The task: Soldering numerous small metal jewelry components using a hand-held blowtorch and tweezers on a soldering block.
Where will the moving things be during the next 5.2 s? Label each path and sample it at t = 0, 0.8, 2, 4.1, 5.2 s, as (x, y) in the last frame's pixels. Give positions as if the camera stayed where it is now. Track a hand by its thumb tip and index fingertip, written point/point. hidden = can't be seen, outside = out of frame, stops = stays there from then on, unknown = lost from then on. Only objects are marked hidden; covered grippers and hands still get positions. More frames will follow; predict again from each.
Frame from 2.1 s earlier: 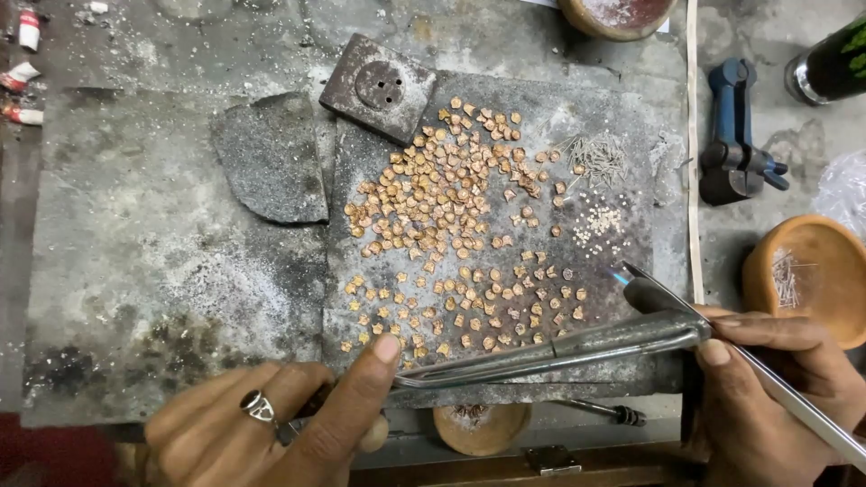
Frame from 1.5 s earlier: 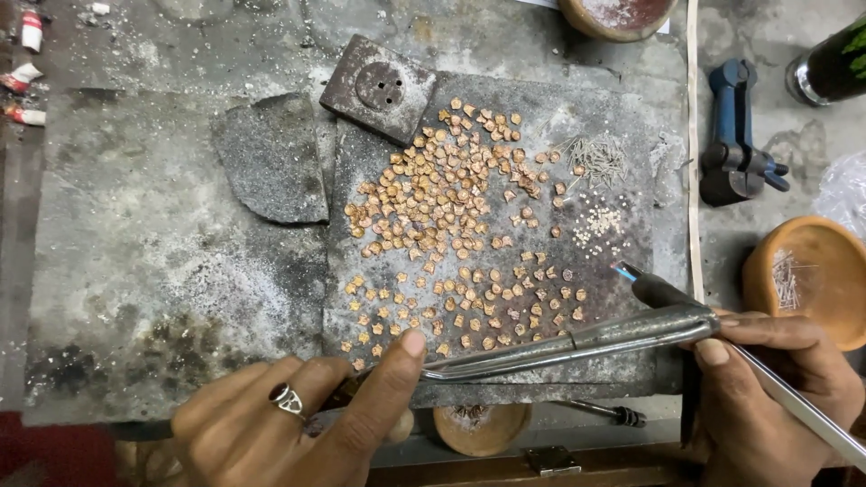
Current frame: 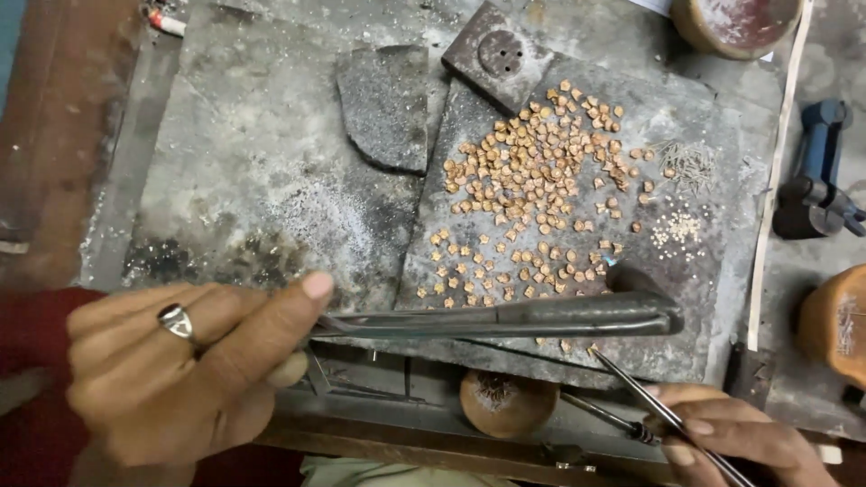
metal hand-held blowtorch: (501, 321) (474, 395) (478, 391) (462, 324) (619, 311)
long steel tweezers: (673, 419) (661, 416) (656, 418) (837, 309) (817, 410)
left hand: (305, 340)/(320, 279) (302, 351)/(324, 329) (308, 345)/(329, 327) (284, 353)/(274, 311) (460, 307)/(484, 282)
right hand: (677, 452)/(693, 429) (656, 430)/(671, 415) (640, 416)/(653, 414) (779, 273)/(811, 270) (738, 352)/(770, 348)

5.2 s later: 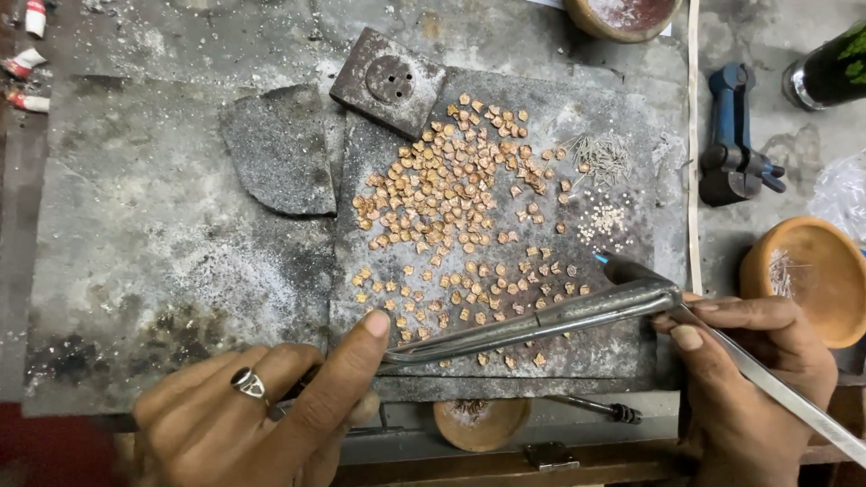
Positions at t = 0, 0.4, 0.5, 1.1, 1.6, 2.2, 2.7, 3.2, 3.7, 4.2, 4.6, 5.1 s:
metal hand-held blowtorch: (528, 326) (526, 328) (519, 326) (523, 336) (528, 344) (530, 355) (535, 366) (542, 369) (541, 369) (540, 366) (471, 344) (393, 442)
long steel tweezers: (758, 373) (759, 359) (761, 351) (756, 355) (748, 359) (744, 359) (744, 362) (743, 361) (740, 357) (740, 356) (735, 358) (649, 423)
left hand: (369, 351)/(384, 323) (377, 369)/(380, 326) (351, 368)/(356, 327) (360, 376)/(369, 333) (379, 382)/(384, 337) (382, 368)/(386, 349) (385, 370)/(386, 352) (400, 380)/(397, 355) (392, 391)/(395, 356) (388, 398)/(391, 354) (253, 387)/(260, 354) (208, 424)/(220, 401)
right hand: (678, 327)/(707, 318) (693, 318)/(712, 308) (699, 318)/(713, 307) (696, 326)/(711, 313) (702, 343)/(715, 328) (705, 347)/(716, 334) (715, 355)/(726, 343) (714, 352)/(724, 339) (713, 350)/(723, 335) (715, 351)/(726, 335) (721, 355)/(733, 340) (645, 439)/(651, 415)

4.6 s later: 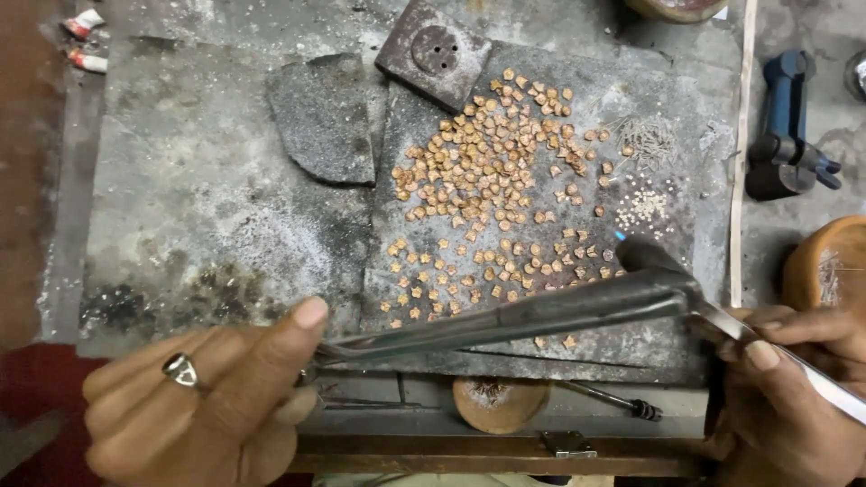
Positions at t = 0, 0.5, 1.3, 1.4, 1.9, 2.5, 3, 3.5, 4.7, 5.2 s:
metal hand-held blowtorch: (514, 321) (434, 410) (442, 423) (442, 423) (441, 418) (440, 421) (406, 418) (395, 376) (410, 343) (415, 341)
long steel tweezers: (778, 358) (682, 417) (683, 421) (682, 421) (680, 419) (681, 421) (702, 439) (691, 432) (833, 159) (825, 263)
left hand: (301, 347)/(311, 314) (258, 378)/(272, 356) (274, 395)/(286, 372) (276, 393)/(286, 372) (274, 390)/(287, 369) (276, 389)/(285, 369) (175, 372)/(145, 331) (186, 339)/(118, 458) (231, 363)/(180, 394) unknown
right hand: (763, 354)/(777, 340) (676, 433)/(685, 409) (653, 434)/(667, 404) (651, 433)/(664, 403) (649, 426)/(664, 408) (650, 427)/(663, 407) (647, 421)/(663, 403) (639, 422)/(663, 404) (786, 187)/(784, 152) (809, 267)/(818, 253)

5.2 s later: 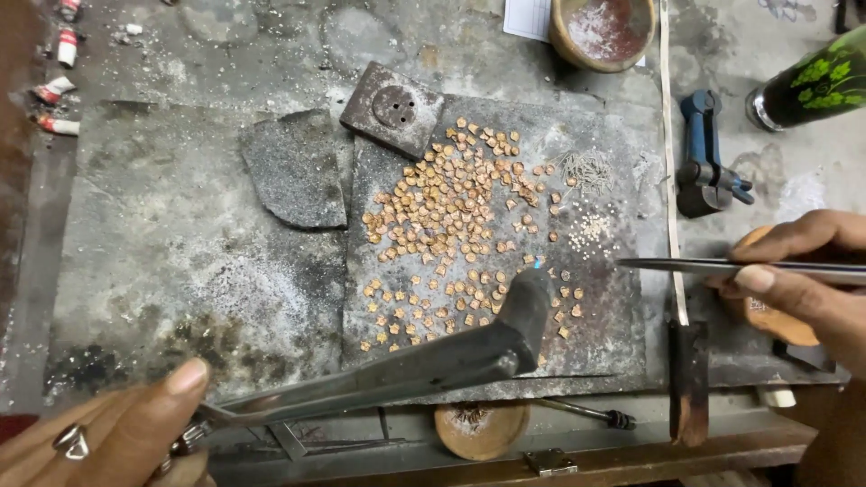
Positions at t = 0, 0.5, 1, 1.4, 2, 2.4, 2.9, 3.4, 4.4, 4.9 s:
metal hand-held blowtorch: (391, 372) (396, 369) (499, 378) (525, 390) (544, 383) (558, 359) (561, 358) (560, 357) (409, 347) (245, 472)
long steel tweezers: (744, 268) (752, 290) (752, 337) (719, 413) (728, 399) (737, 408) (732, 403) (731, 401) (684, 377) (505, 421)
right hand: (732, 272)/(738, 260) (722, 305)/(725, 280) (718, 340)/(728, 331) (677, 395)/(693, 386) (687, 374)/(710, 369) (687, 376)/(708, 370) (690, 374)/(708, 369) (690, 374)/(707, 370) (698, 392)/(663, 388) (506, 439)/(515, 430)

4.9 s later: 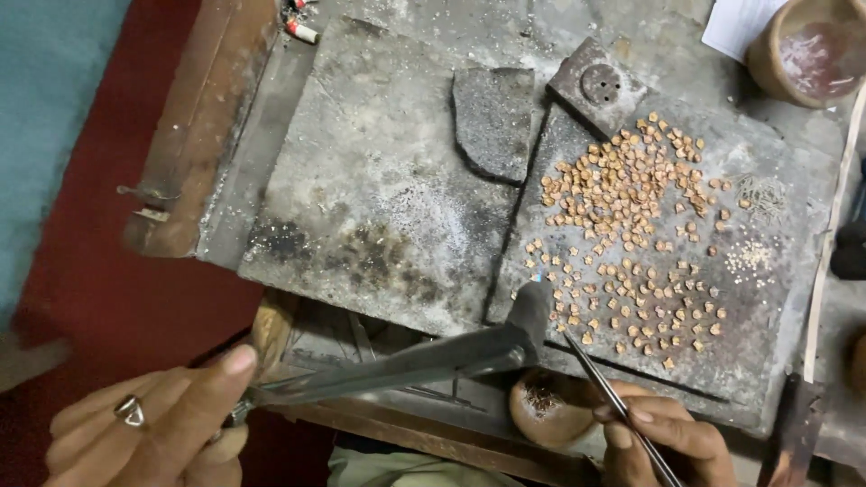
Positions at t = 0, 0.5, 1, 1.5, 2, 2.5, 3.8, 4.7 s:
metal hand-held blowtorch: (399, 371) (432, 397) (433, 393) (433, 394) (433, 396) (434, 395) (434, 385) (370, 392)
long steel tweezers: (621, 410) (609, 407) (611, 402) (608, 403) (603, 401) (603, 402) (602, 406) (596, 404)
left hand: (219, 387)/(241, 349) (278, 387)/(284, 366) (271, 380)/(284, 360) (262, 376)/(280, 358) (275, 385)/(291, 359) (279, 385)/(292, 359) (294, 374)/(302, 355) (194, 400)/(204, 345)
right hand: (617, 427)/(632, 421) (603, 418)/(620, 416) (604, 414)/(622, 413) (596, 410)/(612, 413) (602, 419)/(617, 405) (599, 417)/(615, 402) (592, 410)/(607, 404) (588, 414)/(610, 403)

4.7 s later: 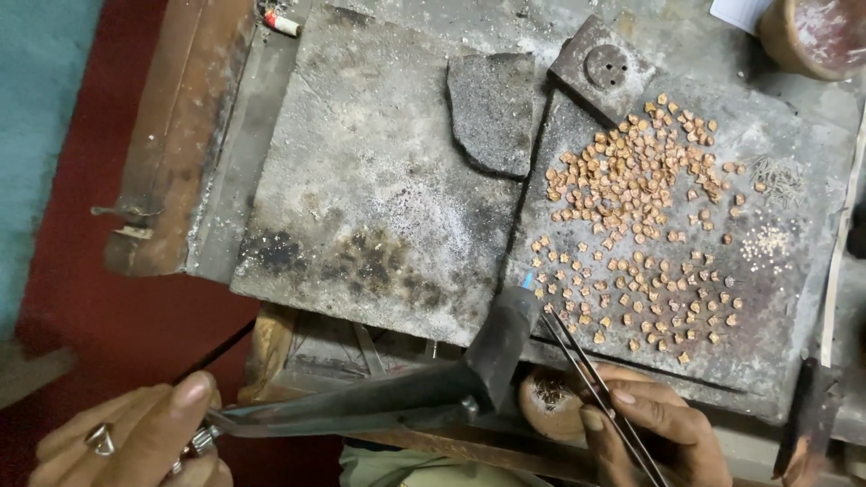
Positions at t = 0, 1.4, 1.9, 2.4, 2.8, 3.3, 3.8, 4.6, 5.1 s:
metal hand-held blowtorch: (372, 403) (583, 334) (747, 318) (763, 298) (765, 297) (765, 304) (767, 306) (770, 302) (714, 293)
long steel tweezers: (606, 400) outside outside outside outside outside outside outside outside
left hand: (189, 425)/(193, 370) (404, 363)/(449, 270) (565, 326)/(576, 274) (606, 318)/(618, 266) (617, 319)/(624, 269) (612, 312)/(627, 271) (612, 311)/(630, 272) (608, 311)/(634, 273) (537, 332)/(541, 271)
right hand: (598, 411)/(622, 399) outside outside (842, 376)/outside (828, 369)/(858, 373) (835, 373)/(861, 375) (835, 373)/(862, 374) (832, 368)/(856, 372) (840, 382)/outside

